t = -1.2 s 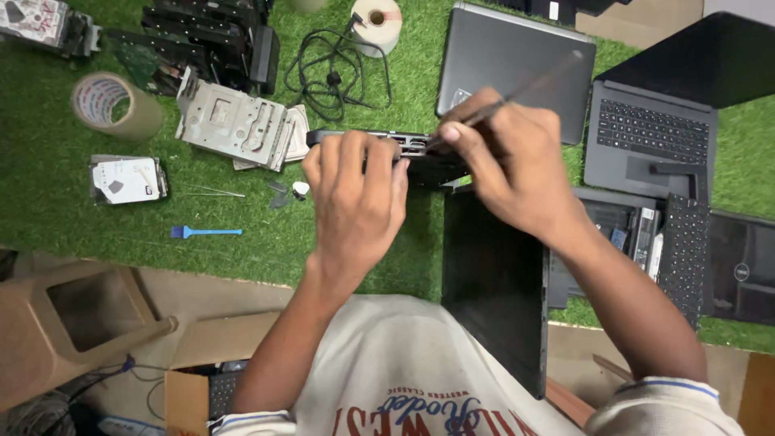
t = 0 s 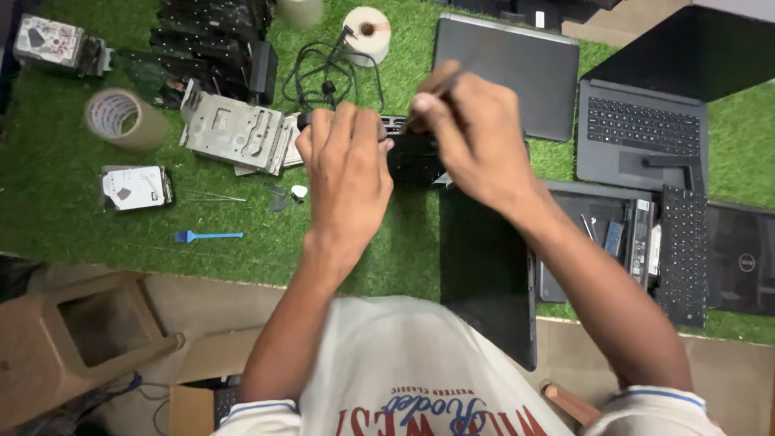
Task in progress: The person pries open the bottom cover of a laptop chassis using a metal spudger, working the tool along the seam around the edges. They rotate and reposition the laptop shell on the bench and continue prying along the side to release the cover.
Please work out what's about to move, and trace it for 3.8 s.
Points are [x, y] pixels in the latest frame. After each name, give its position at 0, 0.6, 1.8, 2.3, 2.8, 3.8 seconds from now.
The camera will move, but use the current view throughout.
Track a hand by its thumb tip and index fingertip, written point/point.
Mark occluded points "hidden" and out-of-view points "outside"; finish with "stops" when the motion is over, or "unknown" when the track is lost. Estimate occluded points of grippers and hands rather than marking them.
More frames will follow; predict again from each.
metal spudger: [453, 78] [477, 61] [431, 62] [427, 68] [505, 95] [501, 67]
open black laptop chassis with screen: [472, 212] [470, 206] [468, 196] stops
left hand: [384, 145]/[380, 135] [388, 146]/[382, 136] [399, 154]/[383, 118] [398, 149]/[383, 115] [393, 147]/[383, 112] [401, 162]/[399, 123]
right hand: [427, 88]/[428, 95] [438, 77]/[438, 91] [421, 57]/[428, 71] [419, 56]/[422, 70] [473, 93]/[471, 103] [456, 91]/[458, 104]

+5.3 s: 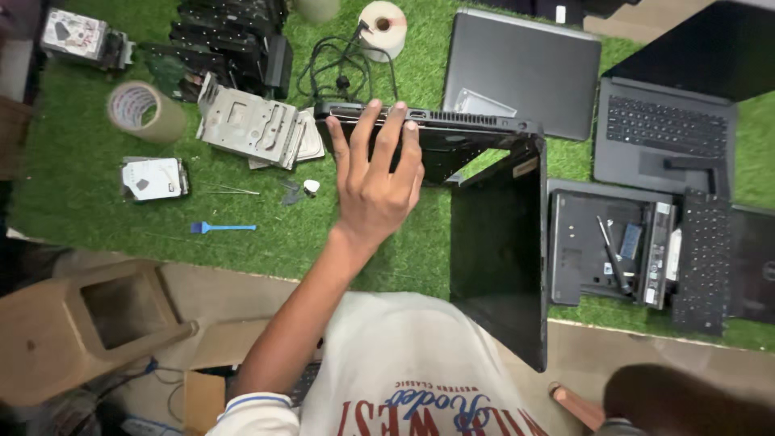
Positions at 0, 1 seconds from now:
right hand: [773, 322]/[724, 293] [663, 336]/[633, 296]

